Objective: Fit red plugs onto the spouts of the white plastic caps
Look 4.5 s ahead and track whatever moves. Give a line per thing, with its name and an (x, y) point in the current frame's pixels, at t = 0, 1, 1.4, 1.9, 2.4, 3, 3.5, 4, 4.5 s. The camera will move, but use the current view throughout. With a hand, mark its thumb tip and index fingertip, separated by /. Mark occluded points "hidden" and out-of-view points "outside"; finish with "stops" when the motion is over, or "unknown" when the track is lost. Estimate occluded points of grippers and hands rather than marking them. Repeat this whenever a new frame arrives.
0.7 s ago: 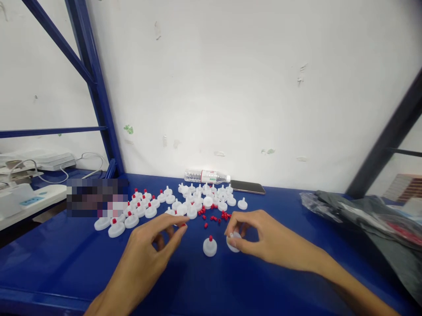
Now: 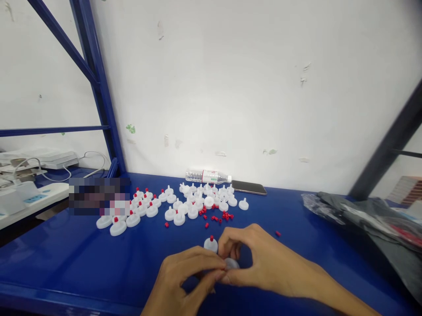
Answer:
white plastic spout cap: (230, 266) (181, 238) stops
white plastic spout cap: (244, 205) (244, 205) (243, 205) (229, 212) (219, 234) (216, 248) (165, 216) (155, 227) (158, 227)
small red plug: (167, 225) hidden hidden hidden hidden hidden (158, 211) hidden hidden
left hand: (219, 270)/(231, 270) (183, 228)/(185, 230) (169, 220)/(171, 215) (165, 222)/(168, 224) (199, 244)/(213, 240) (204, 249)/(216, 246) (161, 216)/(163, 211) (155, 219)/(157, 220) (164, 210)/(164, 206)
right hand: (224, 282)/(222, 265) (252, 201)/(249, 197) (242, 206)/(243, 204) (232, 217)/(228, 208) (221, 242)/(212, 227) (215, 259)/(209, 235) (247, 197)/(243, 197) (283, 233)/(279, 235) (261, 222)/(246, 223)

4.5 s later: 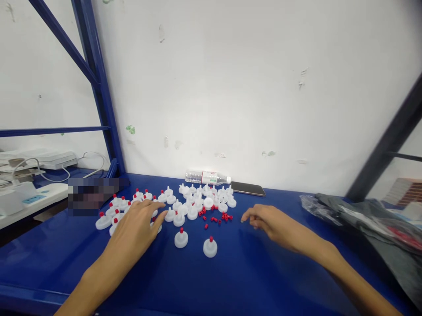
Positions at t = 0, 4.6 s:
white plastic spout cap: (169, 215) (212, 255)
left hand: (164, 210)/(163, 207) (212, 258)/(214, 238)
right hand: (260, 223)/(245, 224) (215, 240)/(210, 239)

